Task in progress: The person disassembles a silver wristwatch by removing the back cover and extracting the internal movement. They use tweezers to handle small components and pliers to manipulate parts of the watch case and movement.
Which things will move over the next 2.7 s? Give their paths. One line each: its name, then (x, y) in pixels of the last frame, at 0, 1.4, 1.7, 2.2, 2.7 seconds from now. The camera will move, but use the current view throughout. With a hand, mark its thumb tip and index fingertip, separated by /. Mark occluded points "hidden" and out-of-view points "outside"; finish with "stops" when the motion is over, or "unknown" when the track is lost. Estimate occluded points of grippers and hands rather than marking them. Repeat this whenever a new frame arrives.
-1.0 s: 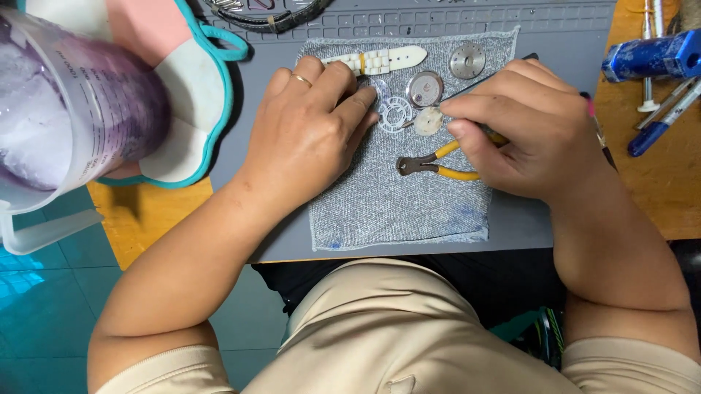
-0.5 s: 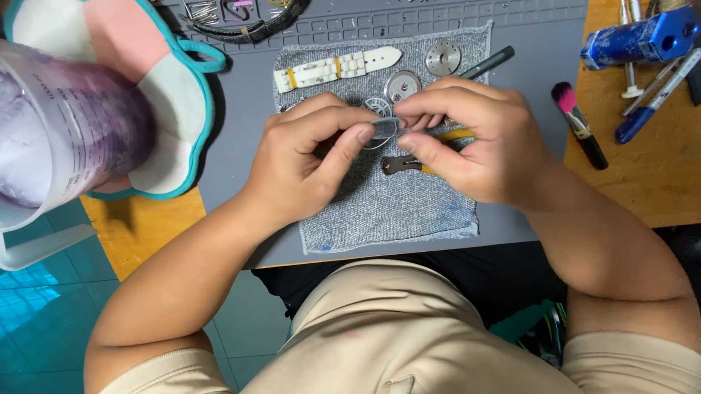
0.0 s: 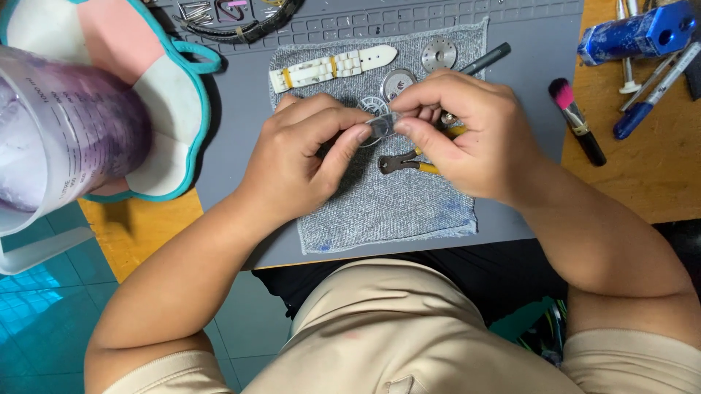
round watch movement with dial: (380, 126) hidden hidden (419, 131) (420, 120)
left hand: (365, 132)/(370, 122) (397, 159)/(405, 126) (419, 158)/(427, 124) (413, 149)/(405, 115) (419, 155)/(413, 107)
right hand: (400, 119)/(398, 106) (405, 166)/(421, 175) (421, 170)/(417, 167) (456, 123)/(448, 115) (434, 106)/(430, 90)

